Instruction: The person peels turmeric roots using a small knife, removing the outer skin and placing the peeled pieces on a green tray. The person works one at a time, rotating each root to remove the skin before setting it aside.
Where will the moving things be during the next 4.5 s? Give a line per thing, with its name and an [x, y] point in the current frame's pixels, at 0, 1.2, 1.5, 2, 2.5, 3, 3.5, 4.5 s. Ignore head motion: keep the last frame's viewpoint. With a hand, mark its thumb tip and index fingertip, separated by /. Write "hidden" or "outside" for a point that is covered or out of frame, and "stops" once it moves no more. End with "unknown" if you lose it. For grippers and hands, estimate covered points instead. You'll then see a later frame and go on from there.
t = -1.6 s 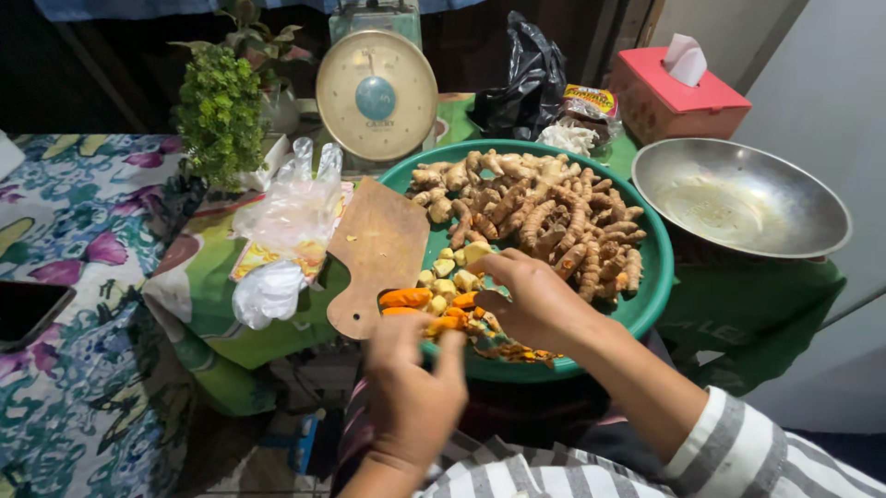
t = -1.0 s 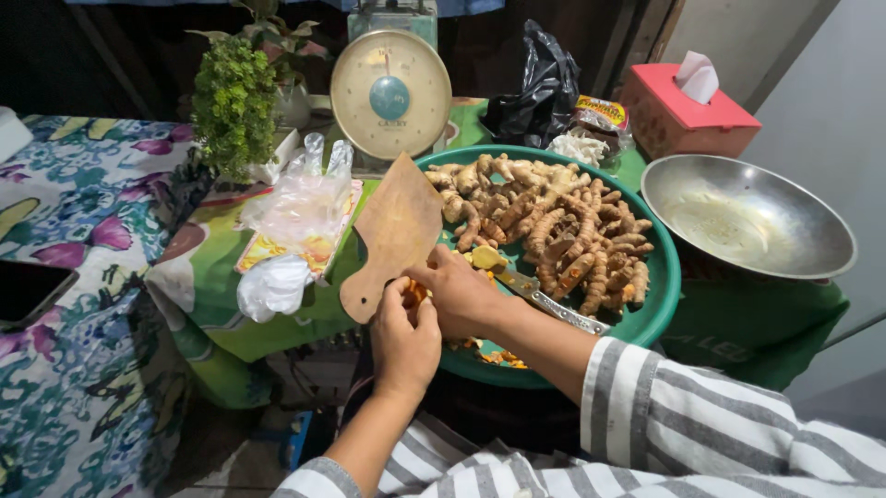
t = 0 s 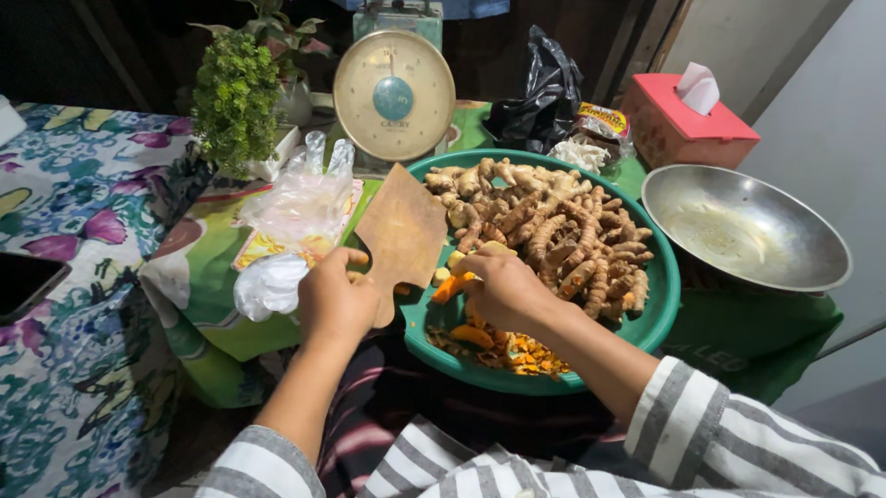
wooden cutting board: [399, 241] [403, 265] [393, 256] [411, 300] [392, 266] [374, 248] [362, 232] [381, 228]
round green tray: [529, 268] [529, 268] [529, 268] [519, 266] [514, 257] [508, 268] stops
small steel knife: [559, 305] [559, 305] [559, 305] [559, 305] [559, 305] [559, 305] [559, 305] [510, 304]
bunch of peeled orange turmeric pieces: [453, 289] [461, 293] [444, 264] stops
left hand: [361, 279]/[360, 260] [418, 334]/[404, 321] [408, 329]/[384, 324] [465, 360]/[439, 358] [402, 302]/[407, 309] [369, 280]/[365, 289] [355, 254]/[352, 260] [357, 252]/[332, 234]
right hand: [470, 289]/[456, 277] [470, 314]/[459, 295] [431, 339]/[410, 306] [472, 336]/[456, 332] [441, 364]/[432, 321] [506, 389]/[532, 375] [458, 398]/[482, 377] [506, 328]/[507, 291]

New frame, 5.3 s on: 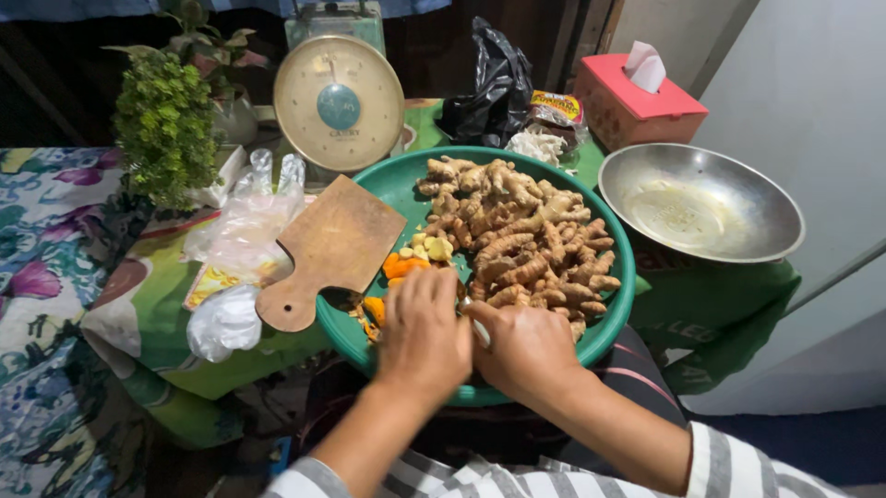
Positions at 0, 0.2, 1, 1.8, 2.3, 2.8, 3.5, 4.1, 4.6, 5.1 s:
small steel knife: [469, 311] [470, 290] [494, 294] [479, 256] stops
knobbly ginger root clump: [454, 176] [454, 176] [454, 176] [460, 155] [454, 164] [434, 144] [412, 155] [416, 163] stops
bunch of unpeeled turmeric roots: [543, 270] [543, 270] [543, 270] [543, 270] [543, 270] [543, 270] [543, 270] [542, 174] [553, 183] [538, 186]
left hand: [461, 323]/[443, 275] [455, 361]/[438, 294] [457, 266]/[445, 239] [459, 160]/[419, 147] [445, 185]/[426, 168] [412, 164]/[400, 152] [420, 183]/[385, 167] [552, 327]/[516, 234] [544, 338]/[520, 241] [540, 341]/[522, 256]
right hand: [475, 343]/[464, 308] [485, 340]/[475, 307] [517, 341]/[516, 315] [532, 204]/[526, 157] [528, 206]/[507, 173] [519, 205]/[501, 172] [483, 155]/[475, 134] [569, 319]/[574, 218] [553, 314]/[526, 232] [583, 253]/[540, 202]

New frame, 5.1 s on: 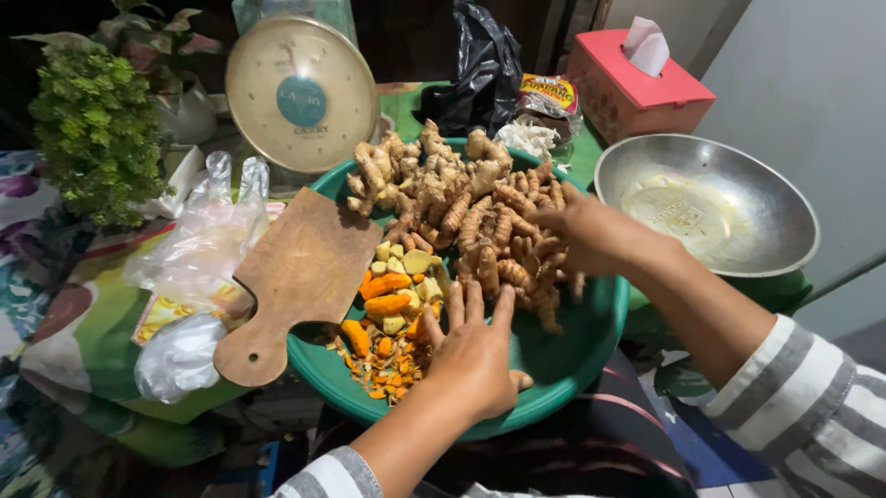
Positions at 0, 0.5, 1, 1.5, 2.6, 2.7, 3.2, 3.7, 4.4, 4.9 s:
wooden cutting board: [303, 273] [303, 273] [303, 273] [303, 273] [263, 282] [259, 301] [258, 303] [224, 385] stops
small steel knife: [442, 281] [442, 281] [442, 281] [442, 281] [442, 281] [442, 281] [442, 281] [461, 362] [516, 277] [501, 380]
bunch of unpeeled turmeric roots: [512, 238] [499, 319] stops
bunch of peeled orange turmeric pieces: [388, 295] [388, 295] [388, 295] [388, 295] [388, 295] [388, 295] [388, 295] [441, 329] [430, 317] [428, 317]
left hand: [523, 386]/[503, 285] [520, 389]/[500, 342] [509, 391]/[506, 374] [532, 389]/[528, 366] [261, 322]/[228, 279] [275, 333]/[243, 294] [319, 320]/[280, 287] [422, 340]/[415, 321] [397, 330]/[404, 316] [406, 357]/[417, 307]
right hand: [572, 276]/[524, 215] [409, 252]/[376, 229] [408, 248]/[405, 242] [509, 202]/[505, 192] [353, 342]/[354, 312] [361, 365]/[355, 331] [431, 296]/[418, 271] [485, 352]/[465, 313] [553, 285]/[541, 260] [452, 339]/[451, 305]

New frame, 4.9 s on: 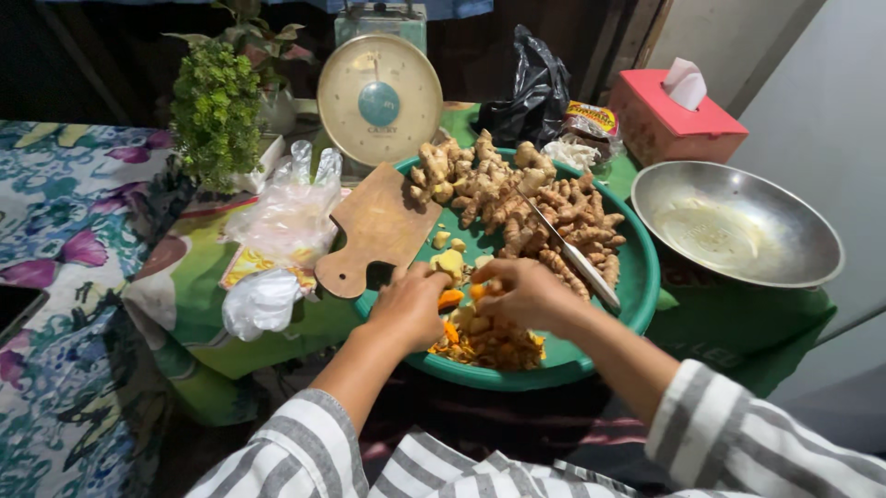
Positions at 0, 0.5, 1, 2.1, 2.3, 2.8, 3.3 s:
bunch of peeled orange turmeric pieces: [451, 297] [431, 311] [423, 300] hidden hidden hidden [481, 333]
left hand: [436, 322]/[447, 279] [430, 335]/[423, 300] [429, 313]/[427, 293] [426, 296]/[434, 283] [412, 305]/[413, 295] [405, 306]/[413, 288] [407, 291]/[410, 289]
right hand: [479, 306]/[478, 279] [518, 346]/[474, 320] [522, 360]/[508, 341] [457, 312]/[449, 306] [453, 317]/[440, 306] [444, 322]/[434, 313] [538, 328]/[530, 335]

